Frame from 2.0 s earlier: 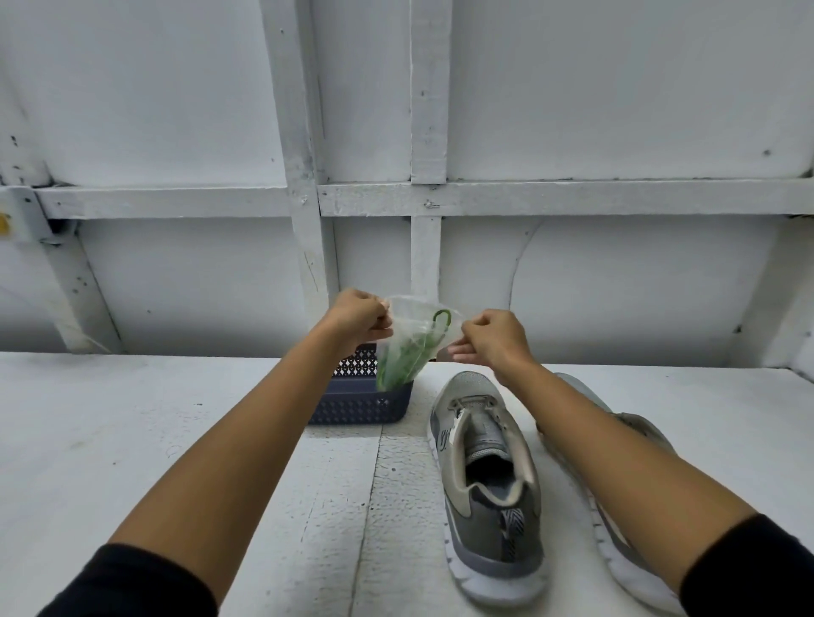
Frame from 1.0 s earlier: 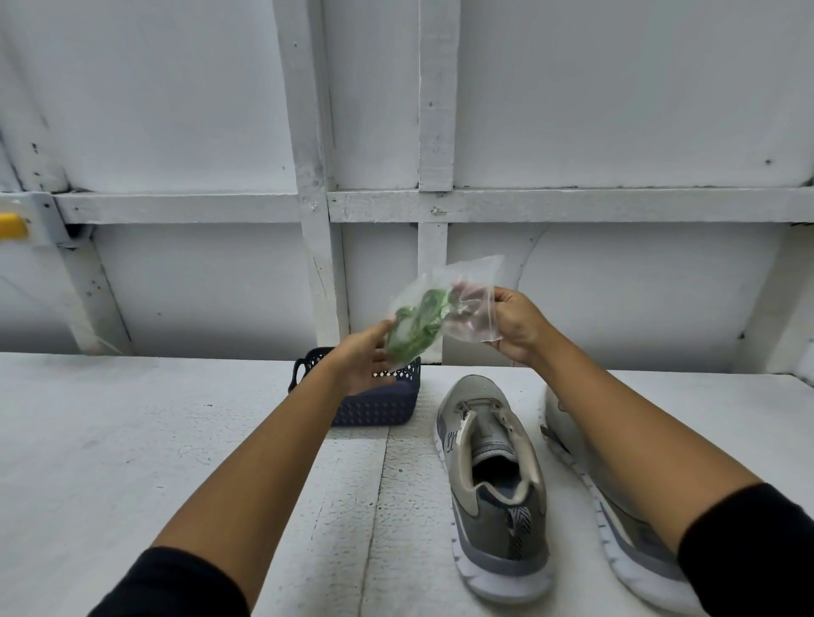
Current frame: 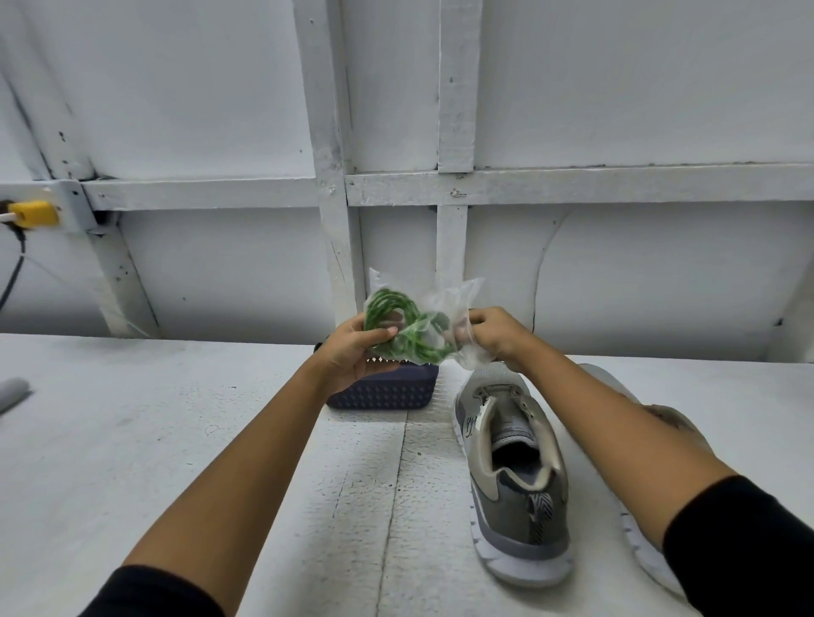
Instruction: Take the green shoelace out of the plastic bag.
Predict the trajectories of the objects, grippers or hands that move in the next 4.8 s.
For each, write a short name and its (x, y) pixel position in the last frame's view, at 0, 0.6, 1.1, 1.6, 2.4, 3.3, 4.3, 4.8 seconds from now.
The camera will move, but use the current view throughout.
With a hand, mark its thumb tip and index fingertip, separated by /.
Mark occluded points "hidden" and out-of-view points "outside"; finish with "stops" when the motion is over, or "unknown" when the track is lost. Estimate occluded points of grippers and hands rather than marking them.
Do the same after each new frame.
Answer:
clear plastic bag: (426, 322) (388, 312) (350, 292) (377, 303) (431, 300) (439, 307) (426, 319) (404, 327)
green shoelace: (426, 338) (472, 311) (426, 402) (402, 446) (407, 440) stops
green shoelace: (388, 315) (338, 321) (303, 316) (332, 320) (387, 307) (411, 294) (448, 332) (461, 344)
left hand: (396, 334)/(401, 322) (350, 332)/(351, 323) (319, 319)/(316, 311) (345, 324)/(342, 319) (396, 318)/(395, 310) (380, 259)/(386, 272) (407, 306)/(404, 304) (374, 308)/(373, 310)
right hand: (446, 339)/(443, 332) (488, 312)/(492, 308) (434, 382)/(424, 379) (400, 430)/(389, 416) (492, 289)/(479, 296) (477, 315)/(467, 321) (453, 333)/(452, 329) (467, 329)/(467, 336)

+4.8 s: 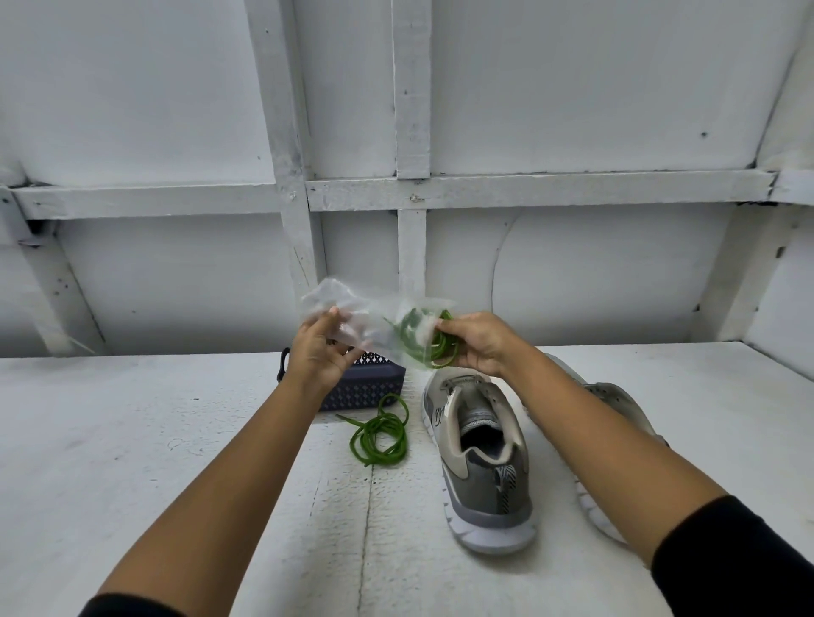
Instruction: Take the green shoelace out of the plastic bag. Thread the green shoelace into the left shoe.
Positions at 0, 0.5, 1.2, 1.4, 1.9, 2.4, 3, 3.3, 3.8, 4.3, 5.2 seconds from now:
clear plastic bag: (373, 324) (324, 316) (340, 323) (337, 316) (347, 325) (345, 356) (363, 356) (352, 361) stops
green shoelace: (427, 337) (405, 390) (379, 483) (379, 483) (379, 483) (379, 483) (379, 483) (379, 483) (379, 483) (379, 483) (394, 495)
left hand: (342, 309)/(340, 311) (287, 307)/(289, 314) (309, 313)/(310, 319) (305, 308)/(307, 315) (290, 320)/(287, 324) (297, 353)/(308, 345) (350, 344)/(349, 340) (403, 351)/(404, 350) (470, 391)/(456, 381) (475, 395)/(475, 399) (370, 474)/(355, 426)
right hand: (431, 325)/(432, 331) (404, 372)/(403, 383) (381, 424)/(383, 428) (424, 324)/(416, 337) (411, 326)/(399, 307) (391, 358)/(393, 359) (389, 344)/(391, 350) (435, 355)/(433, 355) (488, 384)/(496, 393) (507, 385)/(517, 409) (463, 364)/(458, 360)

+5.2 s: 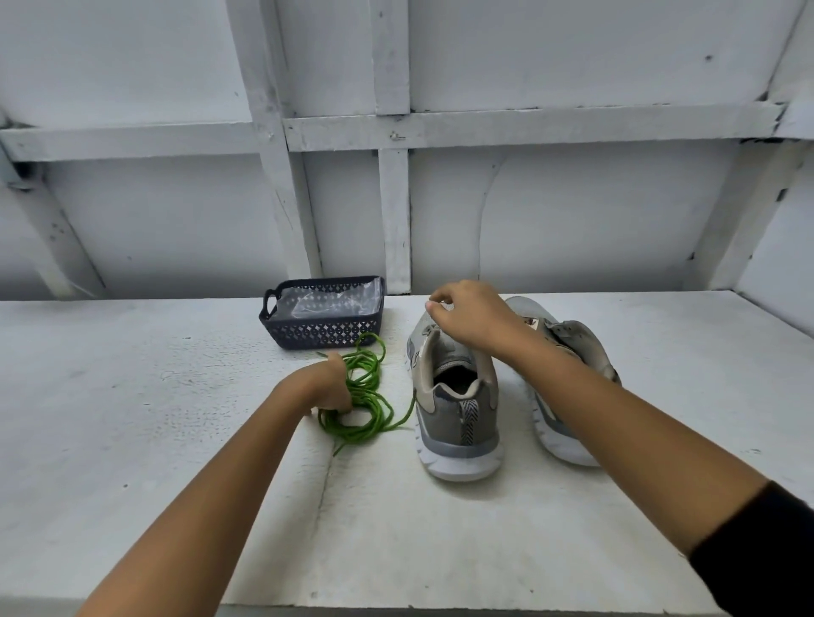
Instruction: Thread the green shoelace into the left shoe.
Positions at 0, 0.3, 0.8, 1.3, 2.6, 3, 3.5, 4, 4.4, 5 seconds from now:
green shoelace: (356, 415) (377, 357) (447, 232) (451, 223) (445, 275) (450, 275) (442, 271) (445, 283) stops
left hand: (343, 401)/(333, 361) (382, 329)/(384, 330) (420, 215)/(422, 231) (426, 230)/(428, 256) (423, 250)/(421, 267) (384, 217)/(389, 220) (387, 216)/(412, 241) (438, 268)/(441, 266) (403, 298)/(404, 293) (421, 321)/(421, 318)
right hand: (428, 299)/(428, 297) (417, 281)/(410, 281) (443, 210)/(443, 222) (460, 200)/(454, 210) (414, 233)/(422, 271) (452, 220)/(448, 231) (432, 242)/(422, 254) (433, 235)/(421, 247) (479, 270)/(473, 291) (475, 315)/(471, 310)

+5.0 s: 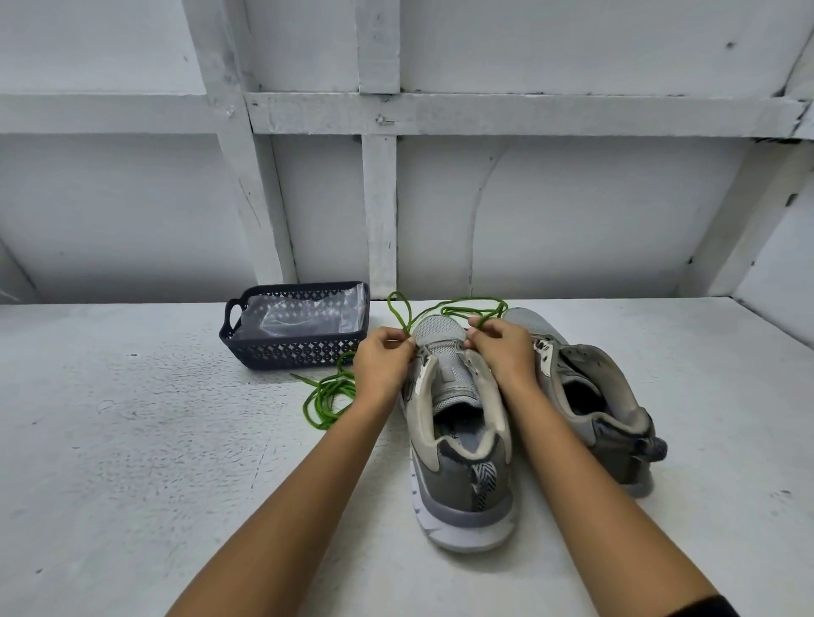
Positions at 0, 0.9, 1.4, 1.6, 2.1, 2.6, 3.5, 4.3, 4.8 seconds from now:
green shoelace: (446, 308) (453, 309) (455, 311) (452, 313) (439, 316) (427, 323) (459, 313) (433, 318) (452, 288)
left hand: (413, 340)/(413, 337) (417, 349)/(418, 349) (442, 340)/(423, 360) (432, 347)/(423, 356) (418, 339)/(412, 359) (415, 344)/(409, 360) (411, 346)/(410, 364) (449, 359)/(434, 339) (450, 365)/(436, 344)
right hand: (473, 332)/(468, 325) (469, 327)/(471, 330) (459, 339)/(467, 344) (444, 335)/(466, 348) (435, 346)/(464, 345) (460, 342)/(451, 338) (427, 346)/(426, 350) (446, 290)/(452, 298) (448, 171)/(451, 186)

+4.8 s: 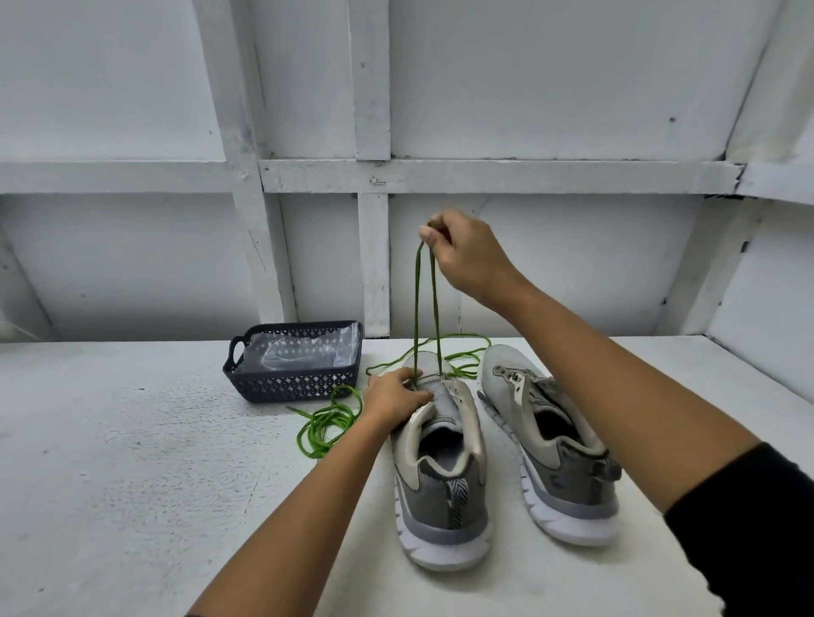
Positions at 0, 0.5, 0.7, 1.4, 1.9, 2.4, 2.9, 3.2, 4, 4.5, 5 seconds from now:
green shoelace: (431, 324) (431, 330) (432, 326) (430, 327) (428, 329) (428, 329) (429, 330) (433, 324) (434, 303) (424, 367) (434, 375)
left hand: (435, 397)/(423, 378) (419, 265)/(427, 261) (432, 251)/(434, 256) (440, 255)/(443, 259) (436, 261)/(441, 264) (435, 264)/(443, 265) (434, 266)/(440, 270) (463, 374)/(420, 346) (455, 359)/(416, 327) (431, 337)/(437, 335) (451, 379)/(415, 340)
right hand: (425, 226)/(429, 238) (431, 231)/(438, 243) (432, 230)/(431, 244) (438, 246)/(436, 244) (440, 253)/(435, 243) (434, 252)/(428, 251) (430, 259)/(425, 255) (436, 251)/(432, 247) (429, 212)/(424, 205) (440, 358)/(425, 343) (429, 352)/(420, 364)

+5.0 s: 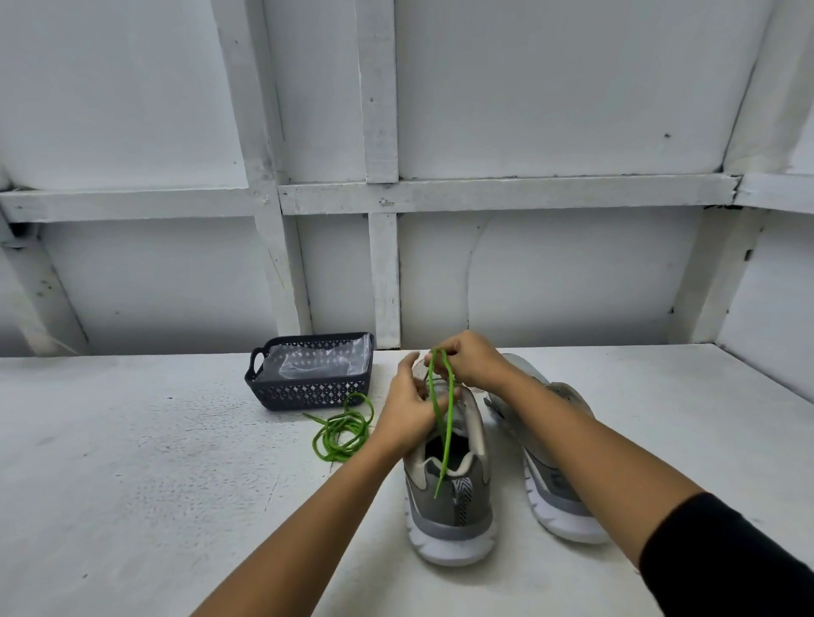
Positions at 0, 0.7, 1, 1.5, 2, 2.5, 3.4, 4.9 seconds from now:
green shoelace: (441, 382) (440, 277) (439, 288) (427, 386) (435, 399) (444, 369) (443, 411) (439, 410)
left hand: (456, 385)/(423, 349) (464, 386)/(418, 361) (444, 356)/(409, 332) (424, 324)/(432, 334) (434, 373)/(421, 351) (462, 391)/(435, 389) (402, 364)/(425, 377) (413, 377)/(432, 395)
right hand: (436, 361)/(428, 371) (417, 200)/(408, 211) (404, 206)/(396, 222) (434, 300)/(424, 279) (426, 356)/(432, 375) (413, 277)/(410, 288) (442, 332)/(443, 344) (413, 367)/(409, 370)

